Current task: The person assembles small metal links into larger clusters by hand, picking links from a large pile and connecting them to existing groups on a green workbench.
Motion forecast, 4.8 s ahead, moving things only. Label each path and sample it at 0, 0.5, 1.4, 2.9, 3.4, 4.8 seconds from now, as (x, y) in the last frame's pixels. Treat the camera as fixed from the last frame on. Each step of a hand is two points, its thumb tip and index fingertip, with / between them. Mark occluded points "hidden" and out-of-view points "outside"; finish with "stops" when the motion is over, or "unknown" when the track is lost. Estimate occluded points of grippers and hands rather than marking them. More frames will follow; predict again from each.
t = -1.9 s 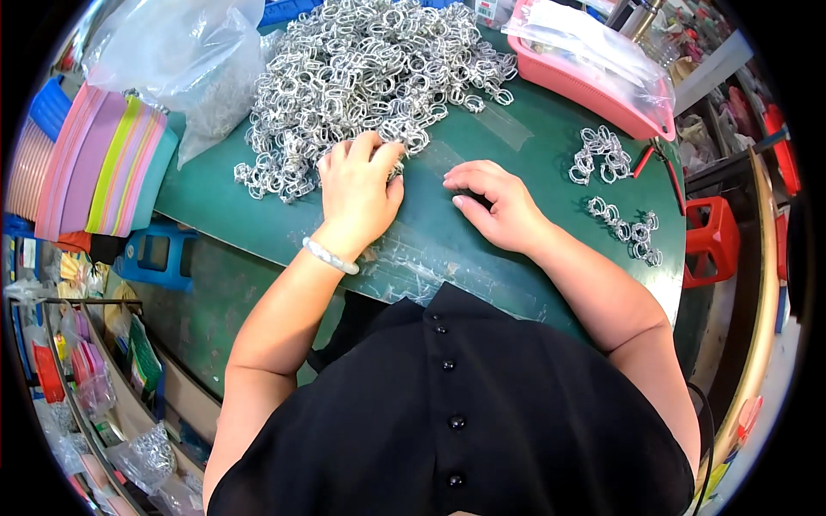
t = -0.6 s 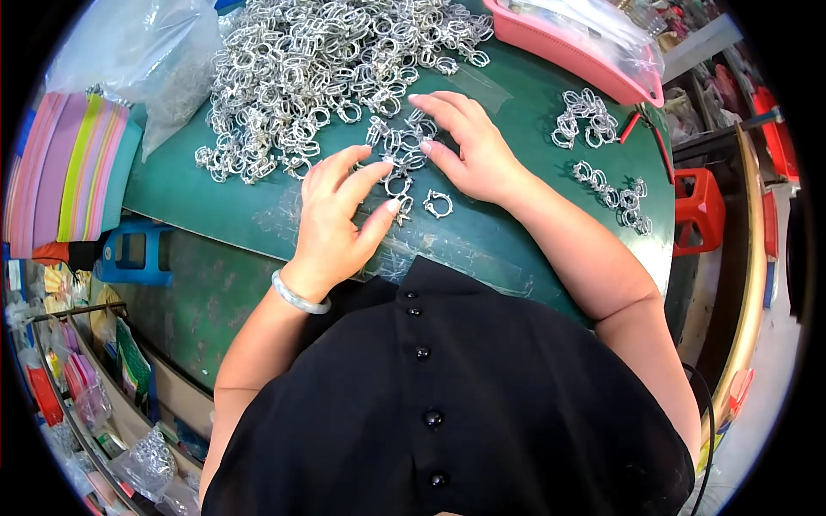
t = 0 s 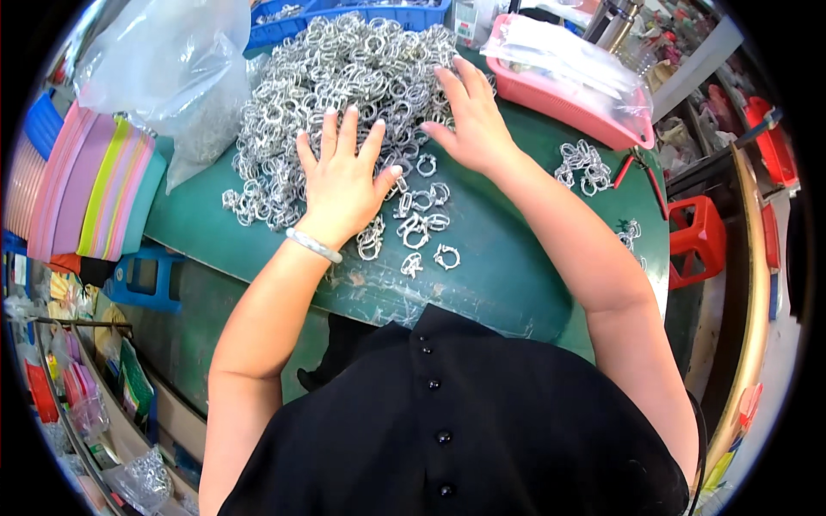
silver wire ring clamp: hidden hidden hidden (454, 214) (453, 214) (404, 214)
left hand: (392, 168)/(379, 123) (393, 193)/(385, 172) (390, 235)/(392, 216) (441, 232)/(444, 198) (438, 232)/(437, 200) (389, 196)/(410, 189)
right hand: (429, 122)/(440, 68) (429, 147)/(435, 97) (475, 199)/(466, 173) (469, 226)/(461, 201) (467, 226)/(461, 203) (465, 249)/(462, 232)

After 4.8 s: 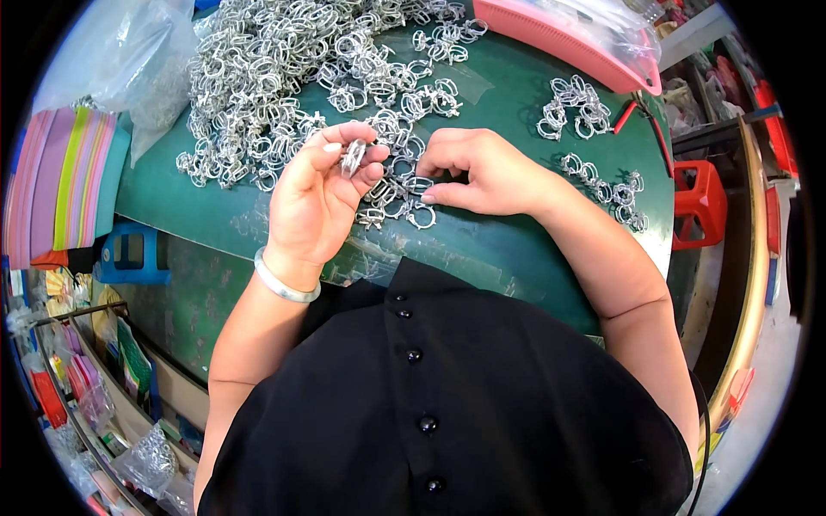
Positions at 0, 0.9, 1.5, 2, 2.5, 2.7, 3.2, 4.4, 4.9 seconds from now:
left hand: (333, 138)/(360, 128) (389, 189)/(382, 160) (404, 169)/(402, 137) (406, 175)/(405, 143) (399, 172)/(396, 139) (393, 171)/(395, 132) (390, 164)/(396, 138) (382, 154)/(385, 150) (392, 167)/(383, 131)
right hand: (432, 195)/(429, 175) (436, 162)/(435, 154) (433, 153)/(423, 155) (433, 161)/(415, 146) (431, 157)/(417, 153) (430, 153)/(417, 154) (433, 148)/(413, 150) (428, 166)/(416, 148) (429, 165)/(415, 132)

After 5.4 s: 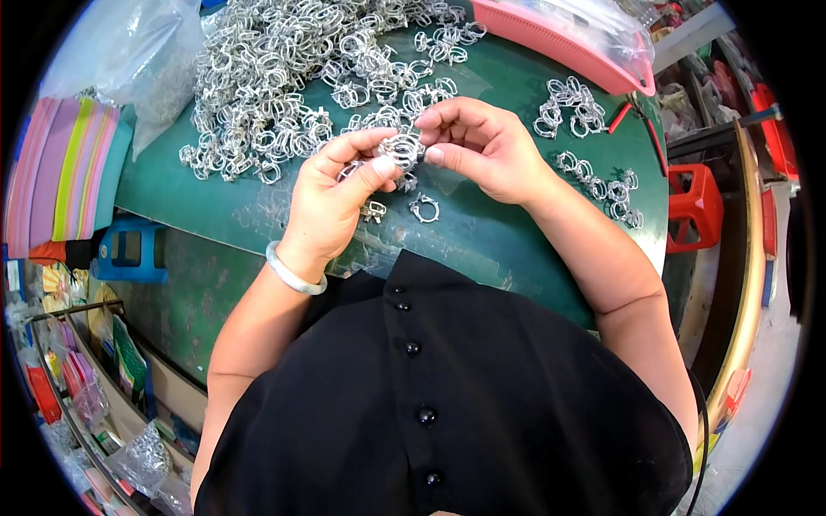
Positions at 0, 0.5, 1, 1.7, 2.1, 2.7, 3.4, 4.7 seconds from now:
silver wire ring clamp: (401, 150) (358, 159) hidden hidden hidden hidden hidden hidden
silver wire ring clamp: (425, 208) (429, 204) (427, 156) (421, 155) (418, 149) (415, 155) (406, 152) (360, 160)
left hand: (384, 162)/(390, 131) (334, 147)/(361, 124) (388, 168)/(397, 158) (405, 163)/(407, 159) (391, 152)/(404, 152) (389, 147)/(403, 149) (388, 163)/(395, 136) (344, 149)/(359, 131)
right hand: (432, 157)/(422, 132) (437, 226)/(434, 191) (433, 181)/(416, 142) (429, 178)/(416, 138) (428, 170)/(414, 130) (428, 175)/(412, 135) (435, 159)/(417, 114) (430, 156)/(421, 129)

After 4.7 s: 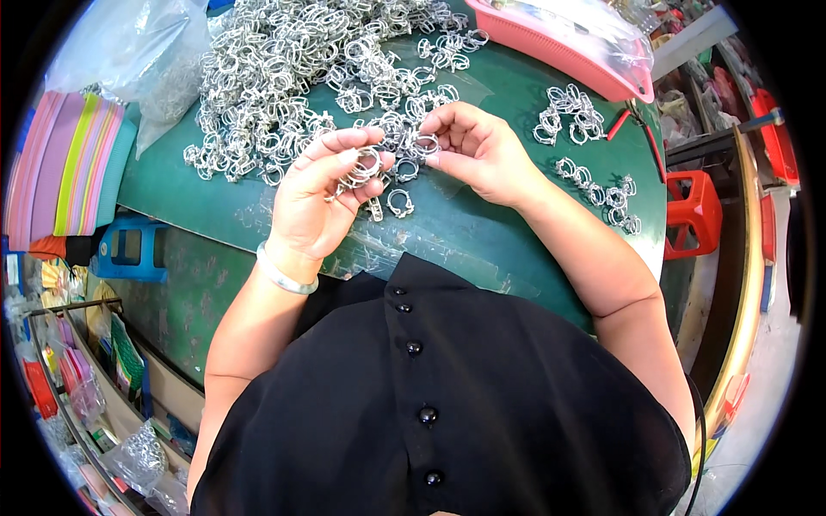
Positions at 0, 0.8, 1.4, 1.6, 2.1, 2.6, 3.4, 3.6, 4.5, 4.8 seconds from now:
silver wire ring clamp: (425, 146) (419, 151) (419, 145) (418, 145) (410, 155) (415, 150) (415, 151) (414, 153) (365, 159) (369, 171)
left hand: (348, 152)/(362, 136) (413, 176)/(403, 154) (408, 180)/(401, 161) (408, 177)/(402, 160) (402, 164)/(402, 157) (405, 174)/(398, 152) (415, 178)/(407, 145) (412, 178)/(406, 144) (323, 145)/(356, 114) (316, 135)/(353, 141)
right hand: (431, 161)/(423, 134) (431, 167)/(440, 146) (433, 157)/(433, 137) (434, 153)/(428, 134) (435, 160)/(420, 135) (434, 163)/(421, 108) (434, 164)/(427, 105) (434, 166)/(426, 108) (433, 168)/(420, 150) (437, 164)/(434, 152)

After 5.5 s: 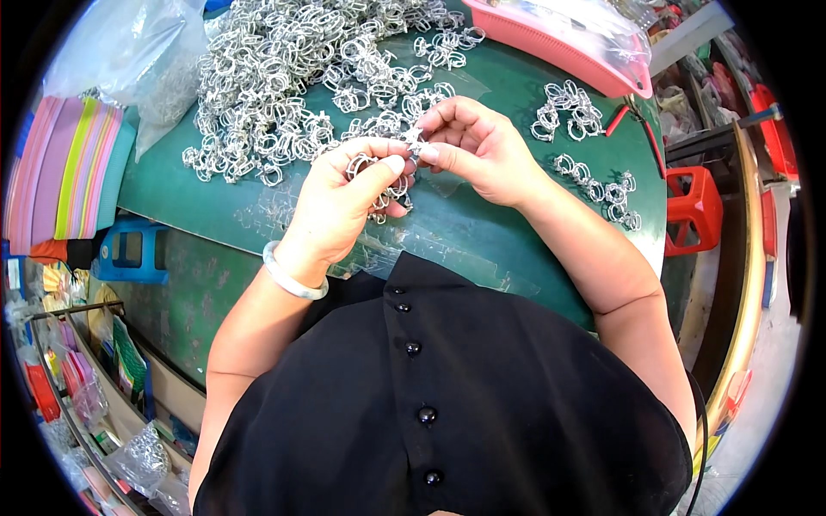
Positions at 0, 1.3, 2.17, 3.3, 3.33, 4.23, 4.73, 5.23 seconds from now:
left hand: (397, 157)/(408, 152) (382, 145)/(399, 145) (381, 143)/(403, 142) (396, 162)/(393, 130) (395, 159)/(392, 129) unknown
right hand: (427, 151)/(422, 132) (440, 141)/(426, 115) (433, 143)/(422, 124) (440, 156)/(432, 113) (442, 154)/(435, 113) (447, 133)/(441, 110) (445, 131)/(431, 95) (457, 127)/(458, 105)

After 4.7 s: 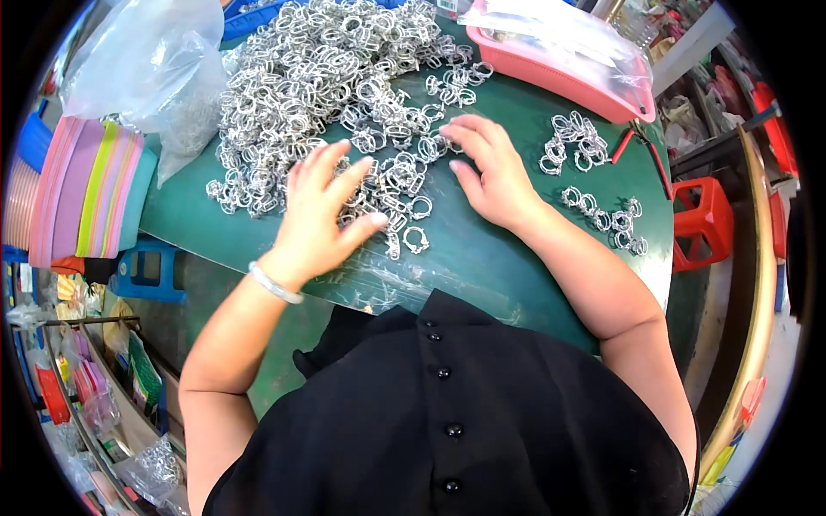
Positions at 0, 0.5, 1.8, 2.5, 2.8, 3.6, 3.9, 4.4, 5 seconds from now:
silver wire ring clamp: hidden (460, 148) (440, 170) (434, 166) (435, 169) (434, 173) (436, 172) (438, 172) (394, 168)
left hand: (377, 219)/(368, 162) (385, 205)/(379, 166) (440, 194)/(434, 167) (437, 189)/(430, 148) (425, 177)/(425, 151) (423, 175)/(429, 155) (432, 189)/(419, 133) (431, 193)/(416, 130) (384, 171)/(400, 144)
right hand: (458, 168)/(444, 135) (470, 163)/(470, 142) (455, 180)/(452, 167) (455, 175)/(447, 157) (455, 173)/(447, 158) (456, 176)/(444, 160) (455, 181)/(447, 151) (458, 180)/(450, 146) (473, 192)/(466, 163)

